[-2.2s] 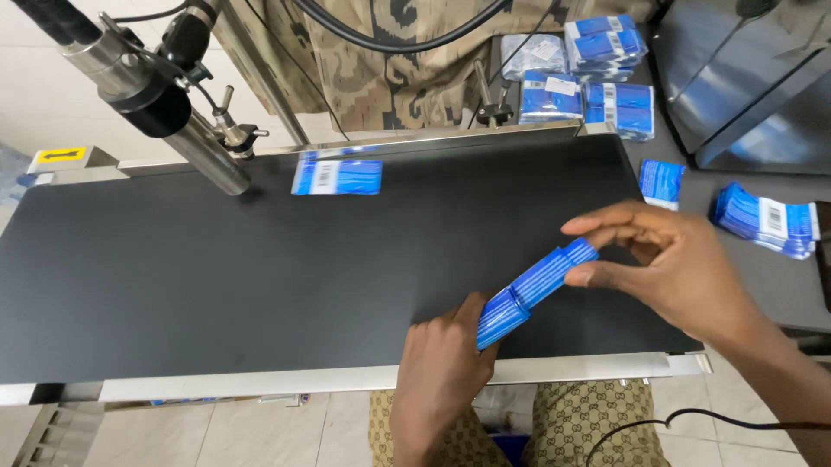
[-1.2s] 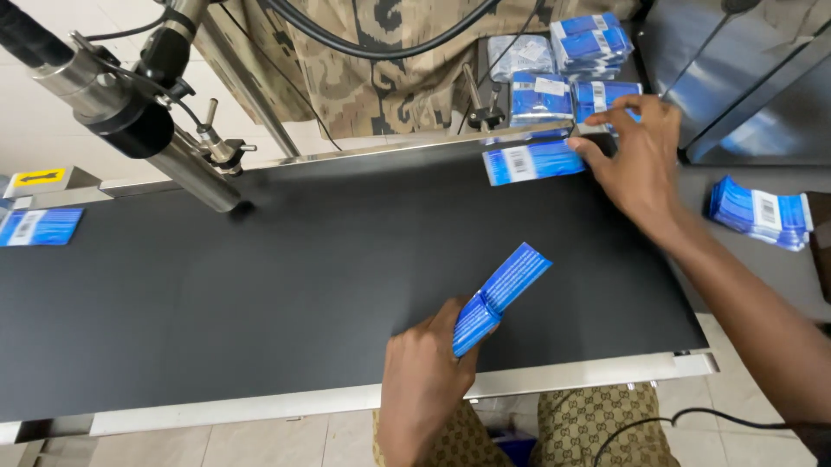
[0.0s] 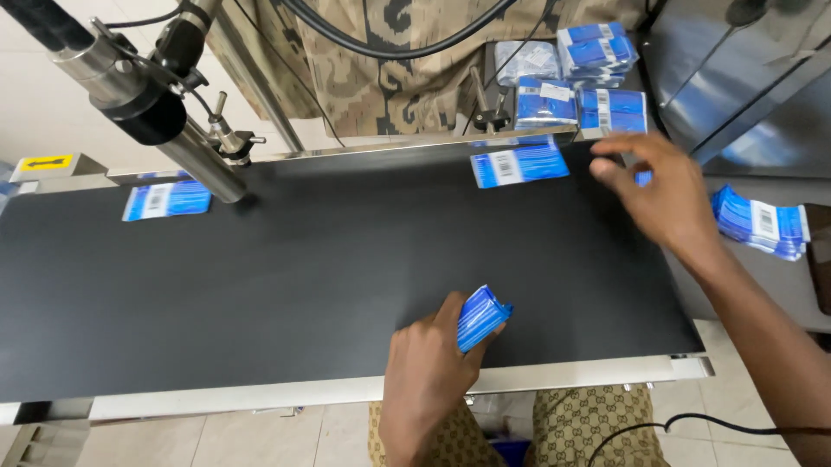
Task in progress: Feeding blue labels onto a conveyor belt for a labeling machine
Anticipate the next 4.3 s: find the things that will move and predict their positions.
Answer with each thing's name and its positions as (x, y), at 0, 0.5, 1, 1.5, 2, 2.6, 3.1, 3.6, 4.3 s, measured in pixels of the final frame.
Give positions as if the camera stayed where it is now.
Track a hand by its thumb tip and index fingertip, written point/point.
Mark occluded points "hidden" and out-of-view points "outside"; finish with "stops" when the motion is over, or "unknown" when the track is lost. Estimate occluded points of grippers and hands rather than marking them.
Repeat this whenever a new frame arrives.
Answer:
stack of blue labels: (482, 318) (485, 321) (482, 319) (480, 318) (511, 325) (516, 326) (489, 319) (492, 320) (481, 318)
blue barcode label: hidden (530, 286) (587, 186) (509, 161) (509, 161) (509, 161) (509, 161) hidden hidden
blue barcode label: hidden hidden hidden hidden hidden (609, 264) (558, 175) (474, 167) (474, 167)
left hand: (494, 330)/(465, 318) (495, 335)/(468, 321) (492, 330)/(463, 326) (490, 328)/(460, 326) (495, 352)/(482, 333) (501, 353)/(492, 331) (469, 351)/(463, 329) (488, 343)/(469, 326) (492, 329)/(464, 326)
right hand: (597, 167)/(596, 150) (548, 296)/(529, 261) (619, 171)/(618, 165) (582, 180)/(579, 164) (553, 309)/(544, 307) (621, 287)/(608, 259) (606, 172)/(601, 157) (573, 234)/(557, 224) (603, 201)/(600, 191)

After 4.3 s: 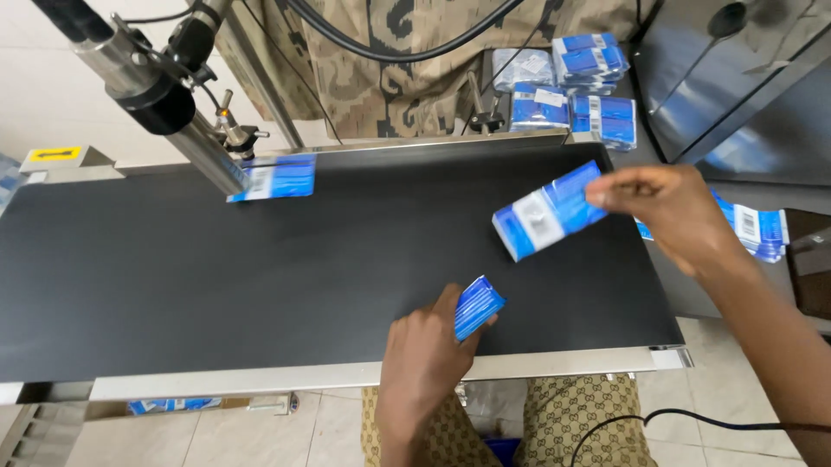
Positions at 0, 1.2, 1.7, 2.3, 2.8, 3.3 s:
stack of blue labels: (476, 307) (491, 311) (475, 311) (502, 315) (466, 311) (487, 314)
blue barcode label: (551, 211) (334, 174) (334, 174) (334, 174) hidden hidden
blue barcode label: hidden (540, 265) (550, 159) (379, 168) stops
blue barcode label: hidden hidden hidden (532, 288) (554, 182) (469, 184)
left hand: (487, 318)/(460, 315) (498, 321)/(473, 314) (487, 322)/(462, 303) (510, 334)/(486, 317) (477, 323)/(455, 304) (499, 325)/(474, 306)
right hand: (593, 198)/(591, 189) (578, 256)/(571, 236) (595, 163)/(595, 153) (548, 299)/(529, 265) (597, 166)/(600, 152) (515, 210)/(498, 196)

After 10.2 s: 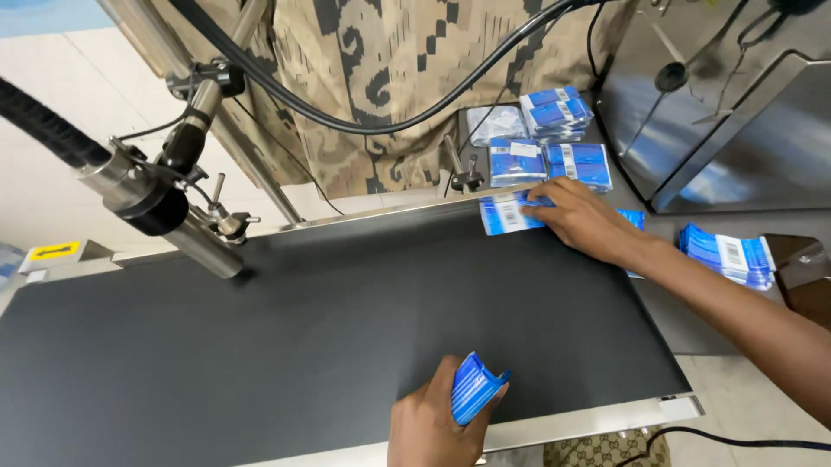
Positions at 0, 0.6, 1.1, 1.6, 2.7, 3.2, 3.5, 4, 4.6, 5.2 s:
stack of blue labels: (475, 388) (494, 376) outside outside outside (514, 461) (521, 448) (521, 447) outside outside
blue barcode label: (514, 213) (350, 246) (350, 246) (263, 251) (413, 312) (557, 215) (538, 206) (478, 214) (308, 232) (308, 232)
left hand: (501, 389)/(467, 383) (502, 395)/(478, 377) outside outside outside outside/(522, 418) outside/(514, 440) outside/(515, 435) outside outside
right hand: (543, 215)/(520, 211) (515, 321)/(484, 305) (327, 358)/(302, 354) (226, 295)/(212, 292) (408, 366)/(400, 359) (564, 238)/(538, 229) (562, 221)/(529, 220) (522, 243)/(470, 239) (356, 349)/(316, 350) (266, 301)/(231, 287)

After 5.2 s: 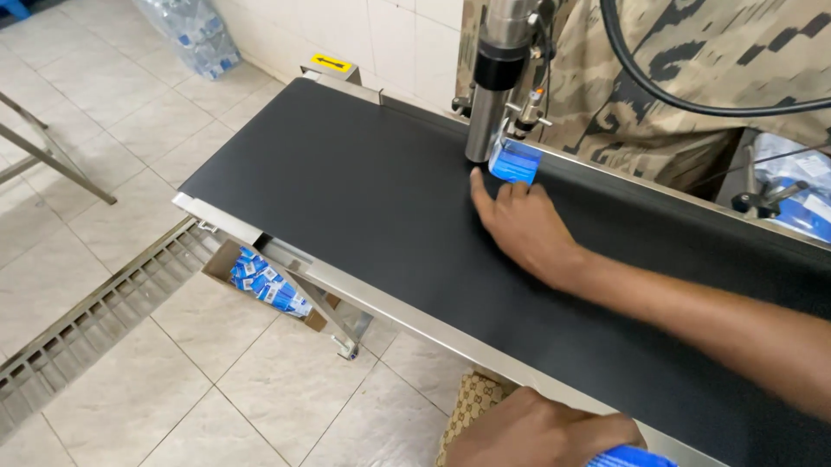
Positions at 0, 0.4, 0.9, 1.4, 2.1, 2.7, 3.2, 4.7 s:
stack of blue labels: (632, 458) (533, 378) (545, 388) (541, 384) (574, 400) (563, 399) (528, 360) (694, 387)
blue barcode label: (514, 162) (518, 159) (518, 163) (512, 190) (604, 191) (493, 154) (493, 154) hidden
left hand: outside/(632, 447) (583, 399)/(548, 377) (587, 411)/(551, 384) (585, 407)/(548, 381) (601, 424)/(581, 381) (593, 424)/(558, 384) (566, 382)/(524, 357) (738, 406)/(680, 413)
right hand: (498, 206)/(477, 176) (484, 192)/(486, 163) (503, 187)/(484, 176) (529, 219)/(518, 217) (614, 221)/(576, 196) (463, 208)/(446, 171) (541, 277)/(517, 275) outside

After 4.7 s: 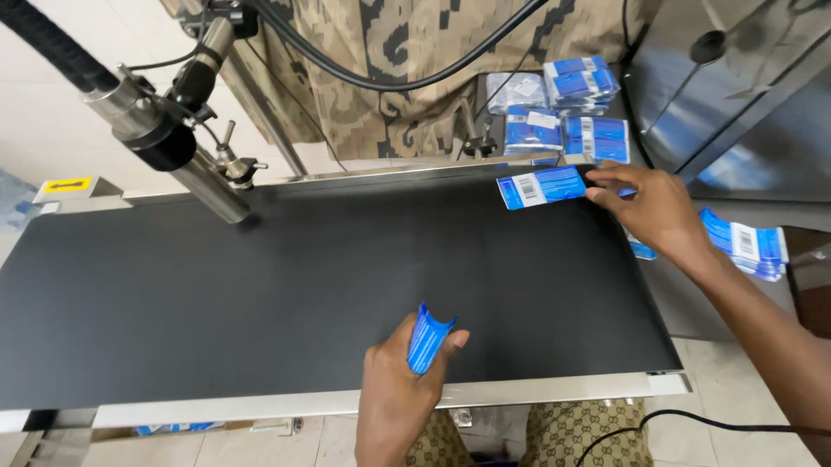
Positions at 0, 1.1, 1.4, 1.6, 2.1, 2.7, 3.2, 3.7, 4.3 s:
stack of blue labels: (430, 337) (488, 328) (441, 319) (435, 321) (485, 329) (469, 337) (417, 436) (376, 434) (410, 433)
blue barcode label: (541, 188) (103, 230) (103, 230) (103, 230) hidden hidden hidden hidden hidden
blue barcode label: hidden (540, 263) (559, 195) (553, 182) (404, 200) (404, 200) (255, 206) (297, 239) (369, 200)
left hand: (464, 334)/(427, 366) (488, 350)/(477, 343) (478, 325)/(440, 336) (461, 319)/(435, 347) (496, 343)/(476, 339) (477, 361)/(456, 354) outside/(407, 439) outside/(369, 434) (399, 466)/(408, 425)
right hand: (592, 194)/(589, 177) (593, 240)/(589, 225) (594, 187)/(591, 178) (586, 182)/(584, 173) (525, 308)/(501, 275) (484, 306)/(465, 284) (243, 259)/(239, 228) (317, 257)/(302, 251) (394, 213)/(363, 203)

